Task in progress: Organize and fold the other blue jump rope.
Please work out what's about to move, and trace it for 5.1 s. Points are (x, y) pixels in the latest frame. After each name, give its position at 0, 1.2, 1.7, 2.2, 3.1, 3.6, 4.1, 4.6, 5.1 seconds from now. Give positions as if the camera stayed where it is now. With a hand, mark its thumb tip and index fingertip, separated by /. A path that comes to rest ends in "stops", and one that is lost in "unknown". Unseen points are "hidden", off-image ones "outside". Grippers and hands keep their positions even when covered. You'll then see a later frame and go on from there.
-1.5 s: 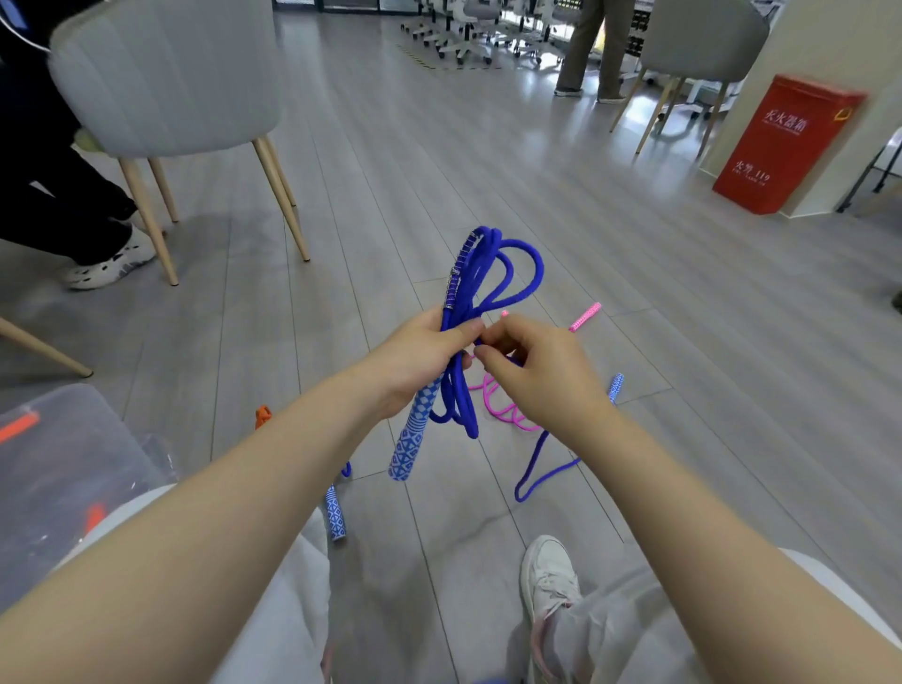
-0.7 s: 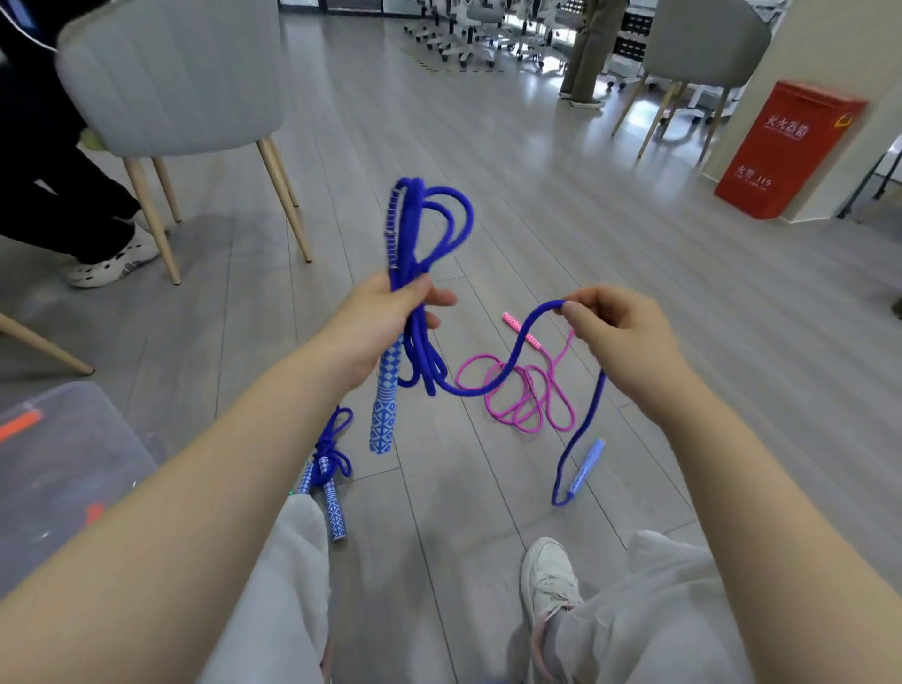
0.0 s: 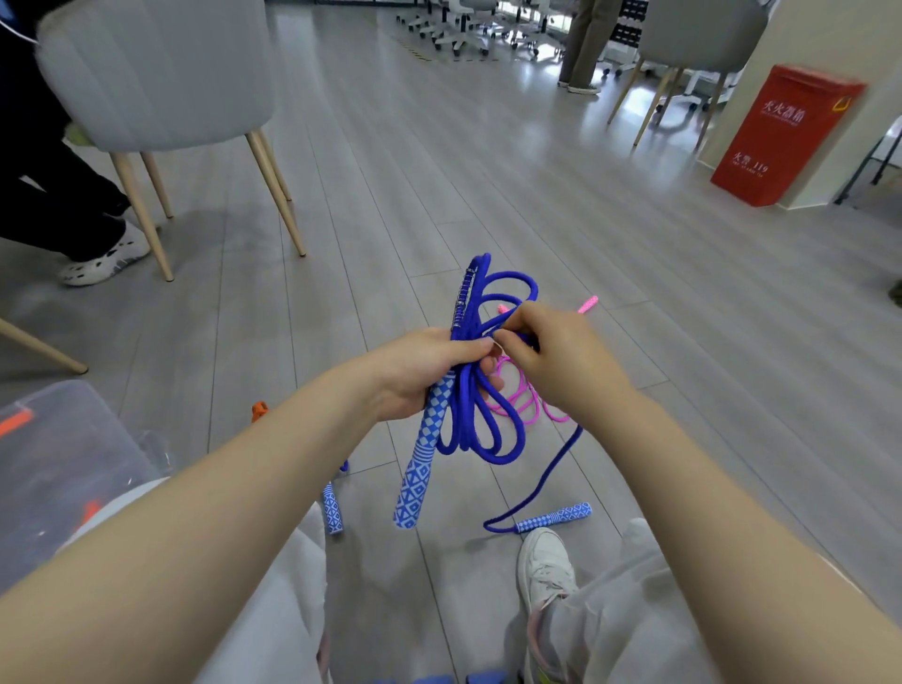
blue jump rope with patterned handles: (469, 347) (450, 322) (388, 280) (414, 294) (459, 322) (412, 317) (508, 466) (407, 304) (463, 383)
left hand: (492, 344)/(499, 356) (479, 308)/(476, 327) (388, 249)/(399, 265) (432, 284)/(442, 292) (479, 326)/(485, 328) (421, 324)/(406, 319) (516, 490)/(497, 478) (435, 307)/(404, 307) (457, 400)/(444, 395)
right hand: (498, 328)/(503, 335) (487, 332)/(464, 333) (512, 332)/(508, 358) (520, 311)/(514, 322) (495, 320)/(508, 346) (507, 365)/(507, 378) (501, 385)/(508, 387) (435, 349)/(434, 384) (488, 366)/(505, 384)

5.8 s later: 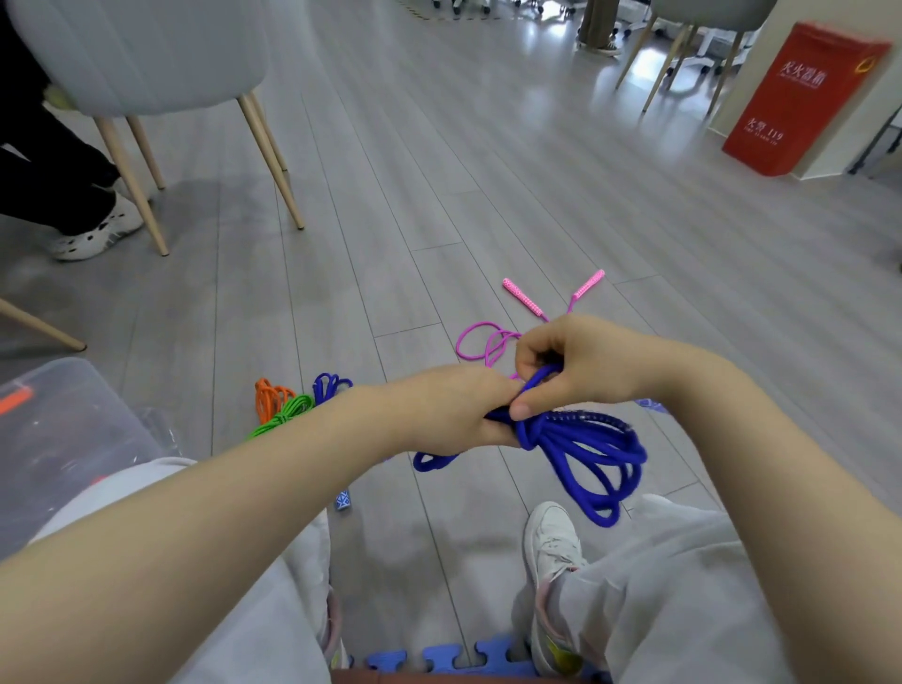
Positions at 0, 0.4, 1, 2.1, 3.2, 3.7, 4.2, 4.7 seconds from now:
blue jump rope with patterned handles: (527, 426) (489, 311) (462, 303) (471, 303) (487, 303) (489, 292) (477, 268) (467, 269)
left hand: (530, 431)/(503, 427) (509, 341)/(518, 338) (463, 320)/(480, 321) (436, 331)/(468, 284) (471, 355)/(501, 345) (501, 331)/(503, 325) (488, 285)/(502, 291) (484, 276)/(495, 284)
right hand: (508, 412)/(539, 386) (496, 326)/(491, 347) (443, 380)/(457, 337) (469, 369)/(465, 362) (499, 368)/(490, 358) (492, 355)/(483, 340) (537, 363)/(528, 351) (493, 308)/(476, 338)

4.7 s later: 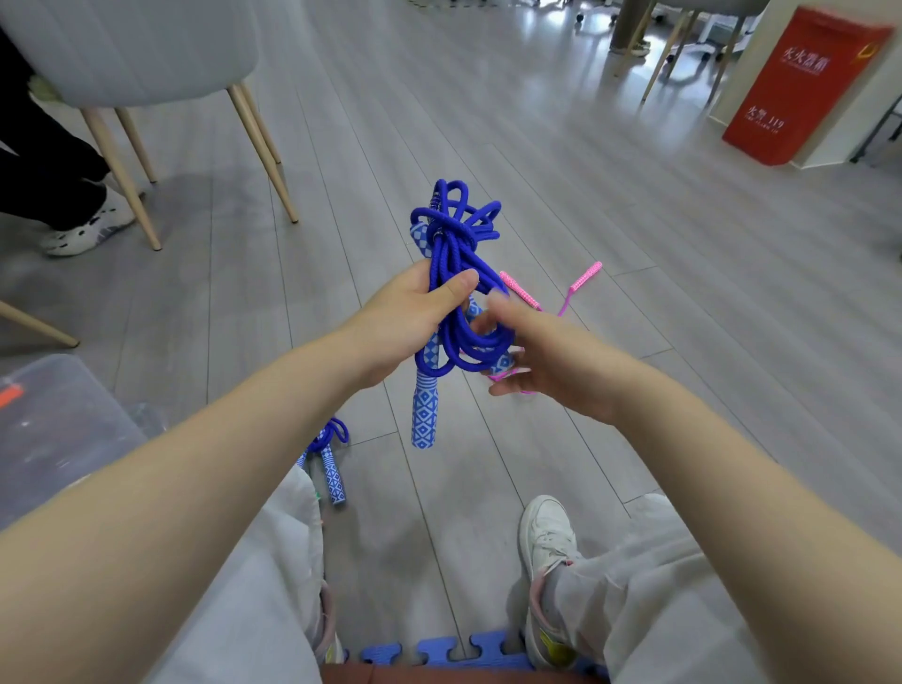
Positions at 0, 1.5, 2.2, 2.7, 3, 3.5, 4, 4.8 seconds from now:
blue jump rope with patterned handles: (454, 262) (469, 257) (467, 262) (457, 264) (458, 267) (450, 282) (442, 261) (448, 277)
left hand: (471, 269)/(483, 277) (474, 297)/(495, 280) (462, 299)/(485, 281) (468, 309)/(483, 288) (470, 330)/(486, 295) (470, 280)/(463, 294) (461, 270)/(452, 274) (462, 282)/(460, 269)
right hand: (480, 302)/(464, 333) (500, 344)/(489, 346) (479, 355)/(494, 352) (476, 342)/(473, 349) (483, 343)/(480, 348) (453, 351)/(454, 358) (545, 245)/(463, 307) (456, 345)/(460, 341)

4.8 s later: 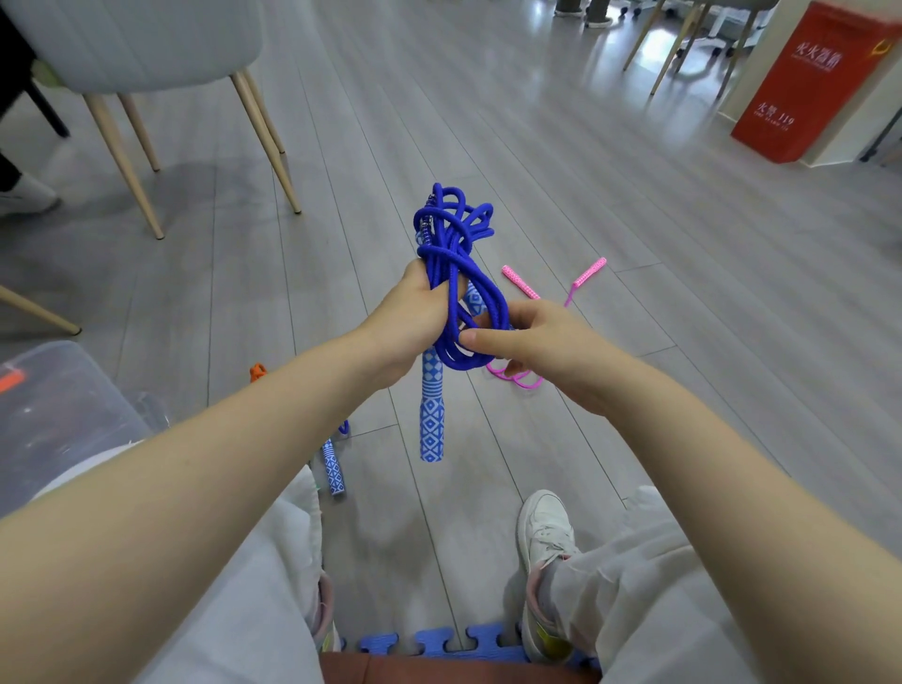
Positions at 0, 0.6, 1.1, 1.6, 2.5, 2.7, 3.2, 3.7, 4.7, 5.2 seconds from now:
blue jump rope with patterned handles: (451, 268) (467, 260) (437, 243) (373, 191) (396, 293) (454, 332) (538, 357) (383, 259) (442, 241) (456, 286)
left hand: (465, 273)/(464, 260) (478, 283)/(485, 257) (426, 259)/(428, 241) (367, 202)/(381, 185) (374, 288)/(377, 293) (430, 330)/(435, 333) (512, 370)/(494, 360) (363, 259)/(350, 254) (447, 259)/(432, 256) (452, 317)/(440, 305)
right hand: (459, 336)/(463, 332) (472, 333)/(476, 301) (526, 289)/(528, 285) (555, 339)/(563, 362) (599, 281)/(590, 305) (611, 250)/(608, 267) (570, 277)/(571, 284) (521, 371)/(527, 389) (470, 319)/(473, 329) (507, 342)/(505, 355)

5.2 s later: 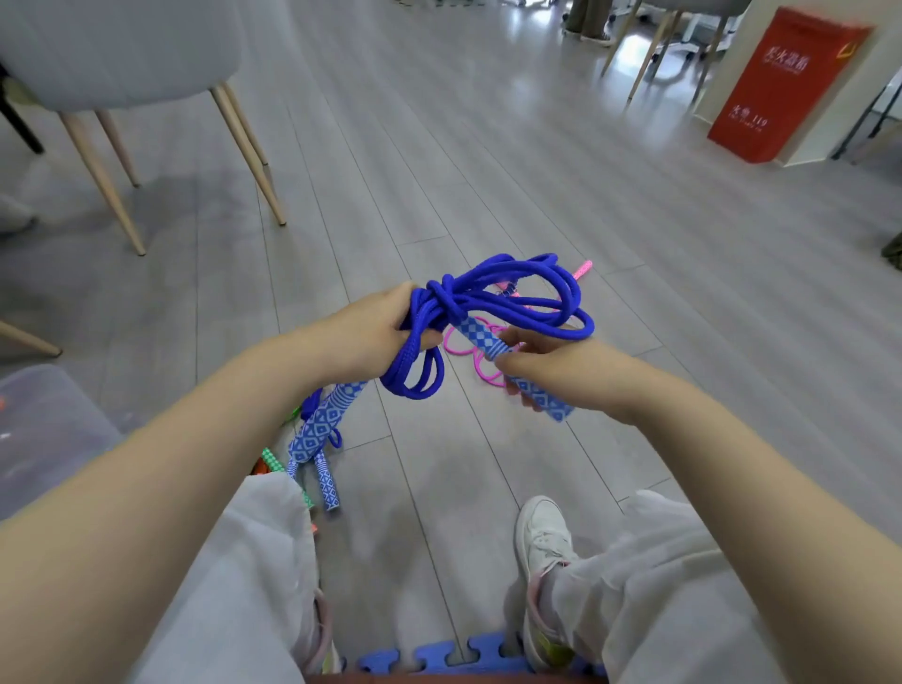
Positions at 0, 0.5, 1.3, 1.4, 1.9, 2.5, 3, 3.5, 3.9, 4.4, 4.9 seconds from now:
blue jump rope with patterned handles: (443, 302) (440, 326) (459, 312) (462, 312) (472, 276) (477, 286) (472, 263) (459, 247) (496, 272) (507, 324) (465, 287)
left hand: (440, 333)/(428, 320) (425, 351)/(407, 344) (423, 337)/(425, 331) (431, 340)/(431, 330) (457, 320)/(469, 313) (467, 297)/(465, 311) (450, 265)/(469, 291) (437, 272)/(457, 277) (469, 307)/(497, 313) (477, 352)/(488, 368) (450, 305)/(457, 315)
right hand: (495, 356)/(494, 368) (462, 339)/(485, 385) (437, 328)/(452, 341) (437, 337)/(462, 351) (457, 314)/(462, 309) (462, 320)/(495, 332) (514, 288)/(525, 307) (525, 282)/(521, 309) (519, 274)/(512, 302) (556, 260)/(548, 243) (477, 319)/(469, 331)

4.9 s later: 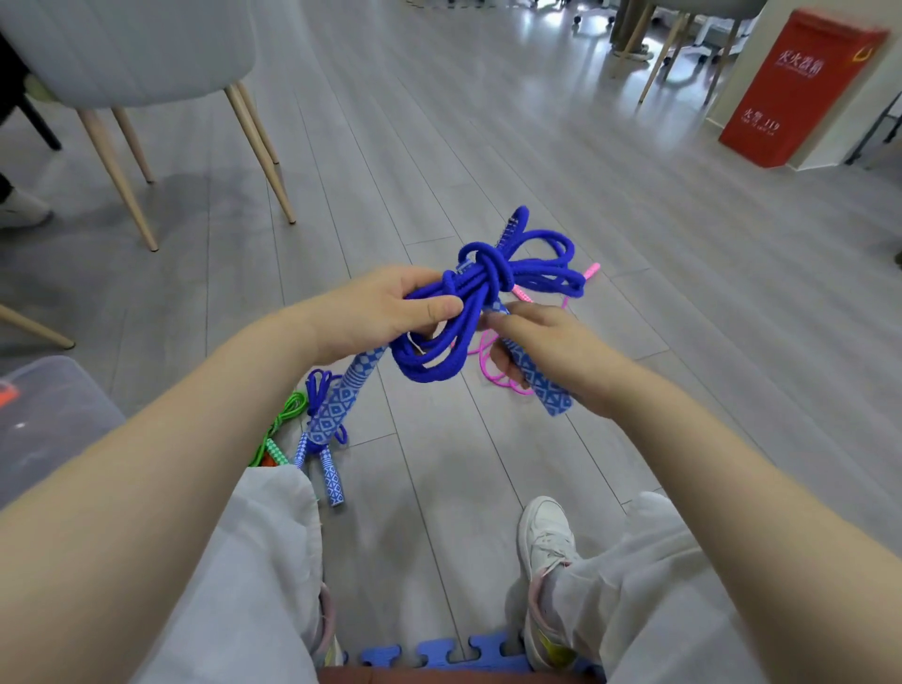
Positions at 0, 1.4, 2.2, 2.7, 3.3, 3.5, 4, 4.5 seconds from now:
blue jump rope with patterned handles: (475, 285) (558, 271) (547, 290) (535, 281) (552, 303) (551, 295) (543, 284) (497, 267)
left hand: (460, 302)/(467, 311) (495, 338)/(505, 352) (485, 339)/(487, 341) (492, 329)/(497, 326) (498, 321)/(504, 324) (491, 316)/(494, 325) (479, 318)/(505, 326) (475, 283)/(503, 282)
right hand: (486, 317)/(477, 329) (498, 292)/(515, 277) (486, 318)/(484, 314) (508, 297)/(502, 294) (491, 349)/(478, 337) (485, 346)/(475, 325) (501, 354)/(484, 350) (502, 277)/(476, 291)

